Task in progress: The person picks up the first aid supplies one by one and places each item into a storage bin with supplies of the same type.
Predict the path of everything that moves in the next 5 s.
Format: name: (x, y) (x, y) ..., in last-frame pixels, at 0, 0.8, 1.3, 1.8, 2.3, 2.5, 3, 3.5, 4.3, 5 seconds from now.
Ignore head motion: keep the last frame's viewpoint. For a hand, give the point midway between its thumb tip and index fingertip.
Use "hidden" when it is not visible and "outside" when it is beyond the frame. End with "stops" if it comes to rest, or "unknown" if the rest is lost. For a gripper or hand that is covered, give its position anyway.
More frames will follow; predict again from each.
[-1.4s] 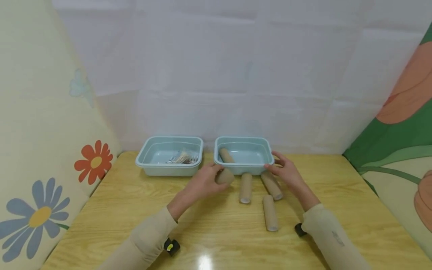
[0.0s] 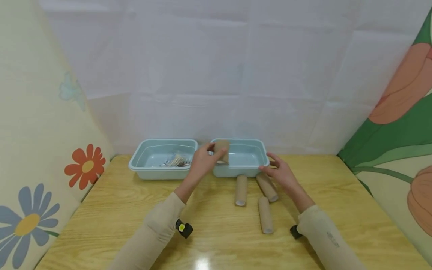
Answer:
brown cardboard tube: (222, 151) (235, 160) stops
brown cardboard tube: (241, 191) (241, 191) (241, 191) (242, 190) (242, 191) (242, 191) (242, 190) (241, 189) (242, 184) (240, 176)
left hand: (207, 145) (210, 149) (227, 173) (229, 186) (230, 185) (230, 185) (228, 184) (228, 183) (228, 179) (226, 169)

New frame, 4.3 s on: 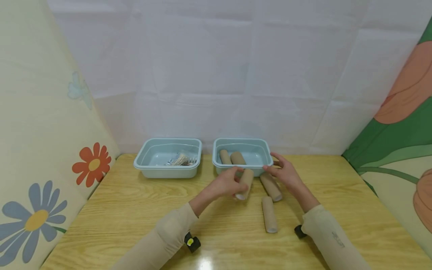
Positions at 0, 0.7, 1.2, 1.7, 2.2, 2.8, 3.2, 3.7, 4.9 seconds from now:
brown cardboard tube: (245, 184) (244, 175) (240, 168) (235, 161) (226, 154) (219, 150) (234, 153) (221, 152) (222, 153)
left hand: (232, 178) (230, 168) (225, 161) (219, 156) (211, 150) (203, 146) (202, 145) (205, 147) (206, 148)

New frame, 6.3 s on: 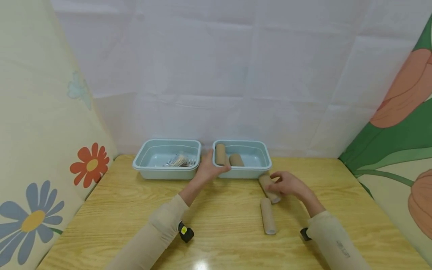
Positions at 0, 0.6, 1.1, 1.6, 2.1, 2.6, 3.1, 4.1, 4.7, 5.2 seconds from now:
brown cardboard tube: (269, 188) (271, 189) (273, 188) (272, 185) (269, 179) (259, 162) (252, 152) (254, 161) stops
right hand: (254, 181) (254, 182) (256, 182) (254, 178) (252, 170) (245, 155) (237, 146) (239, 154) (248, 172) (248, 200)

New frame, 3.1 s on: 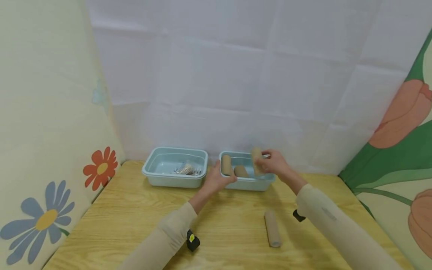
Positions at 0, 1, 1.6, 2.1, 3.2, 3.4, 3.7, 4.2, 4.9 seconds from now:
brown cardboard tube: (258, 163) (260, 172) stops
brown cardboard tube: (272, 229) (272, 229) (272, 229) (272, 229) (272, 228) (272, 228) (272, 226) (269, 210) (263, 179)
right hand: (244, 156) (245, 165) (254, 182) (253, 209) (253, 218) (253, 218) (253, 217) (251, 201) (246, 173)

